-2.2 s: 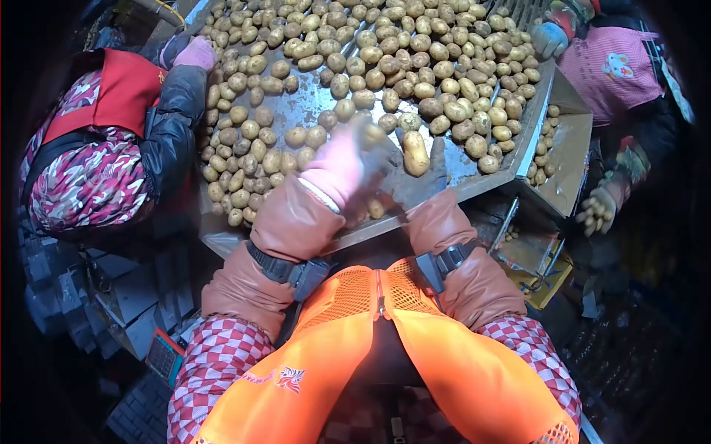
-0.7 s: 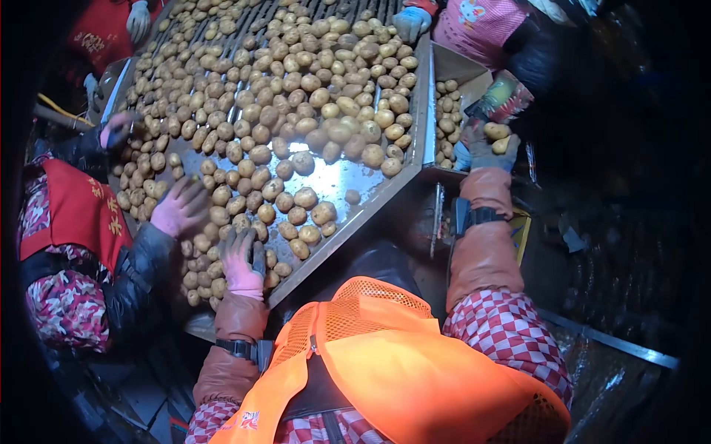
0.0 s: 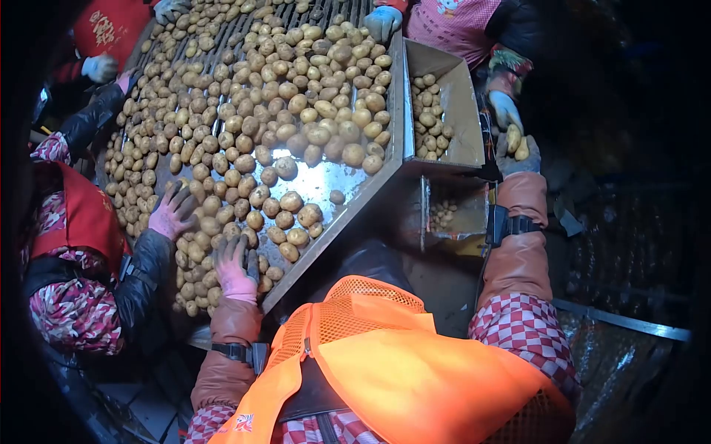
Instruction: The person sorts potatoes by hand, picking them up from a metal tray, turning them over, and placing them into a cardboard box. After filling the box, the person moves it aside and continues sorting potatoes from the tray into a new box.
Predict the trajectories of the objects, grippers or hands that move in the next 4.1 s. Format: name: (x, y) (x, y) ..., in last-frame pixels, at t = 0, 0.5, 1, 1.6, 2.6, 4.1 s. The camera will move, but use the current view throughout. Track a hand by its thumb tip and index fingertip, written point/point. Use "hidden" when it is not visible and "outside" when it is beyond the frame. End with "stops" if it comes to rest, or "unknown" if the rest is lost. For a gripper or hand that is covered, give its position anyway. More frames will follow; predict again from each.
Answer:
handful of oblong yellow potatoes: (517, 142) (483, 192) (495, 202) hidden hidden hidden
left hand: (251, 254)/(244, 237) (252, 254)/(245, 237) (253, 256)/(244, 241) (206, 259)/(192, 252) (206, 231)/(197, 214) (195, 276)/(185, 266)
right hand: (528, 137)/(513, 130) (496, 183)/(485, 185) (487, 193)/(482, 183) (323, 194)/(324, 183) (282, 225)/(278, 215) (248, 187)/(245, 159)

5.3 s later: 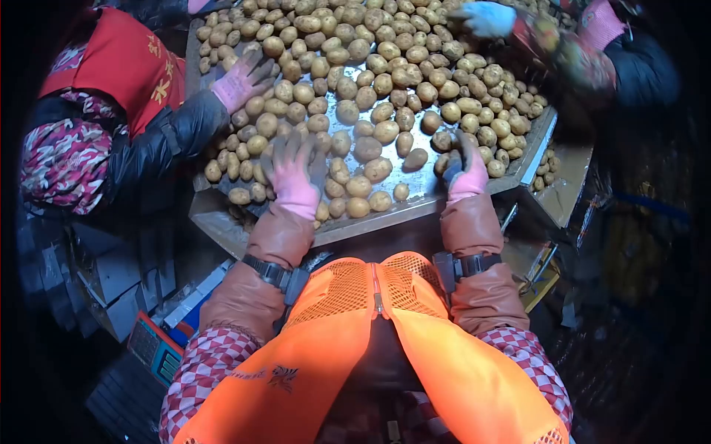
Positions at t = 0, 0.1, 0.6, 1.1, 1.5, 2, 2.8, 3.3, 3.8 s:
oval yellow potato: hidden hidden hidden hidden hidden hidden (369, 165) (566, 190) hidden
left hand: (322, 157)/(314, 133) (340, 135)/(335, 110) (333, 172)/(332, 140) (341, 207)/(349, 179) (271, 176)/(264, 165) (289, 188)/(281, 165) (302, 108)/(291, 87) (308, 90)/(296, 100) (370, 183)/(373, 156)
right hand: (452, 152)/(458, 133) (479, 160)/(483, 142) (405, 179)/(401, 157) (420, 146)/(416, 120) (489, 140)/(486, 133) (484, 136)/(488, 118) (379, 139)/(359, 135) (551, 177)/(539, 160) (455, 164)/(423, 154)

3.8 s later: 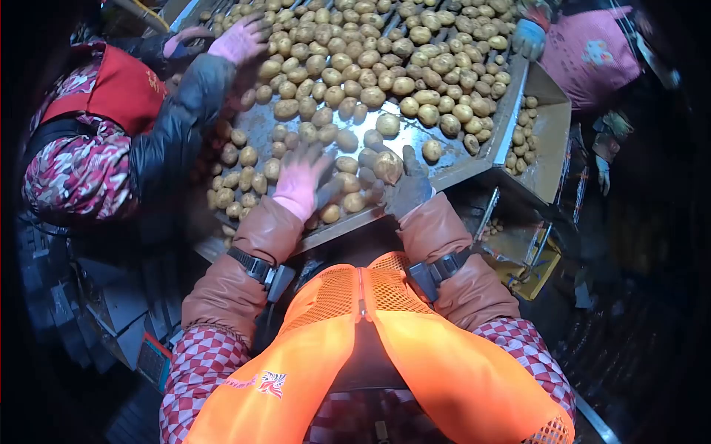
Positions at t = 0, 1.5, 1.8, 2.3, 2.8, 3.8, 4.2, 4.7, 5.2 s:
oval yellow potato: hidden hidden hidden hidden hidden (360, 170) (374, 191) (422, 176) hidden
left hand: (334, 179)/(332, 153) (282, 192)/(268, 170) (279, 162)/(273, 150) (283, 177)/(278, 158) (257, 191)/(257, 172) (293, 116)/(292, 108) (282, 153)/(275, 143) (330, 170)/(329, 145) (318, 151)/(312, 122)
right hand: (410, 147)/(376, 143) (443, 153)/(434, 149) (375, 157)/(385, 129) (371, 115)/(371, 101) (328, 181)/(327, 157) (349, 173)/(342, 148) (376, 155)/(351, 164) (432, 141)/(416, 133) (392, 136)/(401, 125)

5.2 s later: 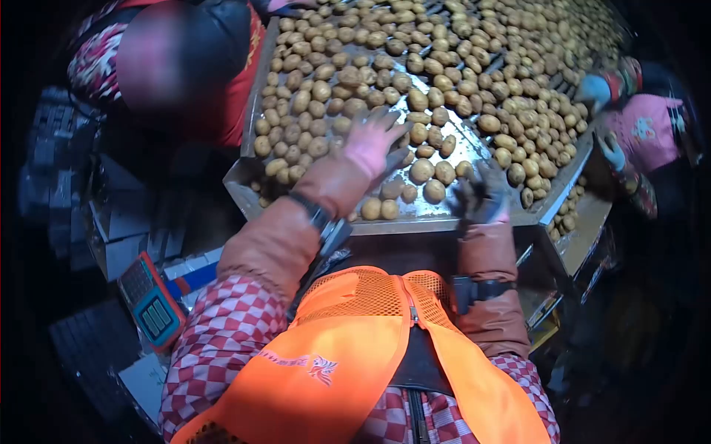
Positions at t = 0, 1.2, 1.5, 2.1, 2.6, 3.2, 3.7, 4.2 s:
oval brownish potato: hidden hidden hidden (406, 166) (567, 222) hidden hidden hidden
left hand: (402, 154)/(407, 125) (351, 175)/(341, 156) (303, 192)/(306, 171) (395, 144)/(393, 133) (376, 165)/(375, 140) (349, 181)/(344, 158) (376, 154)/(379, 135) (390, 183)/(386, 164)
right hand: (479, 171)/(484, 163) (422, 173)/(427, 155) (456, 169)/(468, 152) (434, 154)/(425, 144) (569, 208)/(567, 204) (455, 170)/(465, 155) (410, 188)/(414, 172) (409, 188)/(415, 170)

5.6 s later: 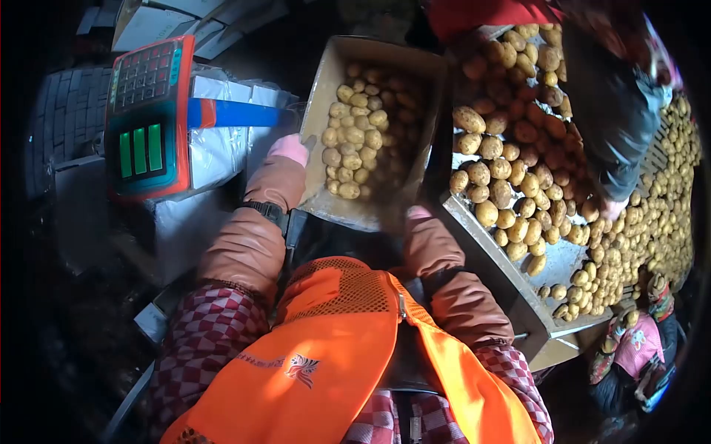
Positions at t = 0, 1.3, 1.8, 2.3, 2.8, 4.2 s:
cardboard box of potatoes: (367, 135) (342, 131) (364, 139) (382, 141) (387, 124) (383, 134)
left hand: (310, 138)/(303, 139) (298, 141)/(293, 145) (321, 147)/(311, 146) (338, 136)/(321, 115) (377, 150)/(371, 129) (329, 129)/(315, 128)
right hand: (423, 228)/(434, 236) (388, 194)/(396, 203) (426, 222)/(429, 232) (438, 233)/(439, 242) (437, 225)/(442, 232) (439, 239)/(441, 240)

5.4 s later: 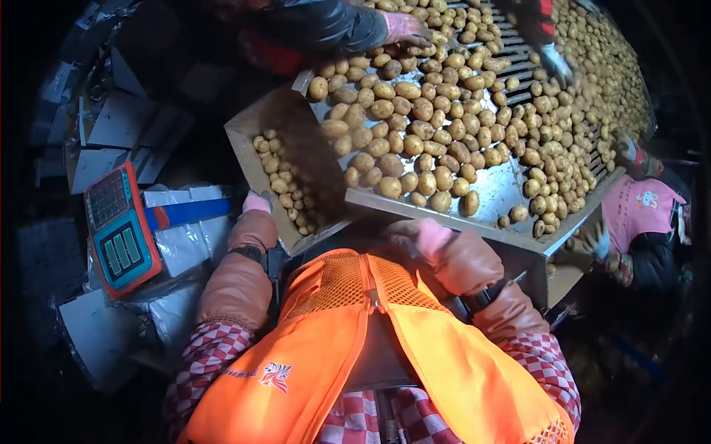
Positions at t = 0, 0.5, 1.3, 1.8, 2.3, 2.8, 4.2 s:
left hand: (269, 191)/(254, 187) (356, 134)/(340, 109) (380, 137)/(357, 117) (378, 135)/(355, 116) (378, 154)/(360, 128) (392, 148)/(364, 125) (371, 166)/(365, 141)
right hand: (396, 234)/(390, 231) (474, 222)/(470, 205) (481, 180)/(480, 155) (418, 183)/(416, 175) (403, 155)/(396, 147) (432, 119)/(417, 95) (395, 76)/(390, 66)

